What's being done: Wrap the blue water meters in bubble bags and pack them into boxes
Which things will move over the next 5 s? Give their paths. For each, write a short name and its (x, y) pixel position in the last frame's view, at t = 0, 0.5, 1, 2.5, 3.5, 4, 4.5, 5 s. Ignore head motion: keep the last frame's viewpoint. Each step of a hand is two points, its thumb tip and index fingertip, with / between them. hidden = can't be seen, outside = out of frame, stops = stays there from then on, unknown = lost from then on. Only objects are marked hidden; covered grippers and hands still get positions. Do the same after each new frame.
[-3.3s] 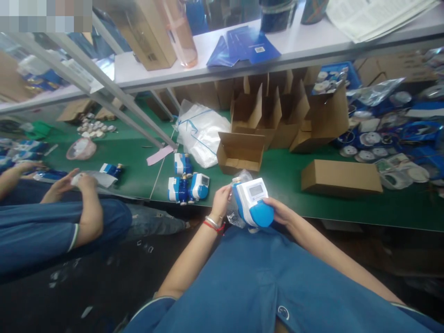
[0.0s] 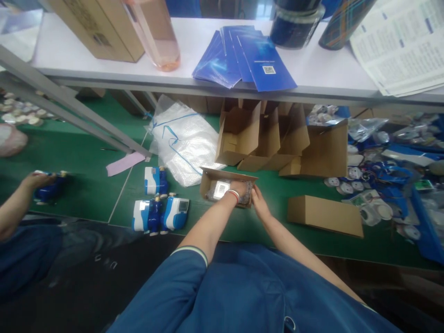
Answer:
small cardboard box: (228, 187) (229, 187) (230, 187) (230, 190) (276, 208) (285, 211) stops
small cardboard box: (238, 134) (238, 134) (238, 134) (238, 134) (238, 134) (241, 155) (242, 172) (241, 181)
left hand: (249, 189)/(245, 189) (231, 184)/(235, 178) (228, 202)/(224, 185) (215, 204)/(220, 192) (249, 202)/(250, 186) (255, 191)/(252, 192) (184, 195)/(188, 192) (180, 174)/(181, 176)
right hand: (253, 191)/(253, 185) (240, 195)/(246, 186) (240, 196)/(246, 190) (231, 205)/(225, 194) (285, 223)/(279, 208) (269, 210)/(271, 194) (264, 174)/(262, 168) (257, 187)/(263, 177)

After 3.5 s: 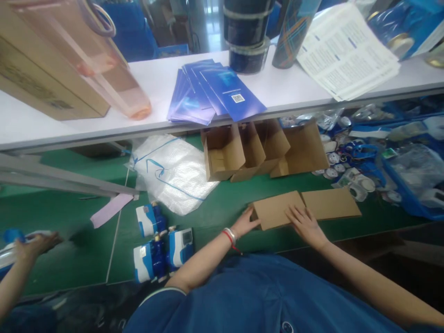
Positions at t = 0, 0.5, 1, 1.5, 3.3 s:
small cardboard box: (279, 210) (288, 210) stops
small cardboard box: (223, 152) (233, 173) (237, 186) (242, 194) (242, 194)
left hand: (253, 214)/(250, 198) (257, 205)/(254, 205) (187, 228)/(190, 223) (176, 205)/(178, 206) outside
right hand: (292, 224)/(282, 212) (275, 221)/(272, 203) (259, 183)/(255, 176) (258, 201)/(260, 189) unknown

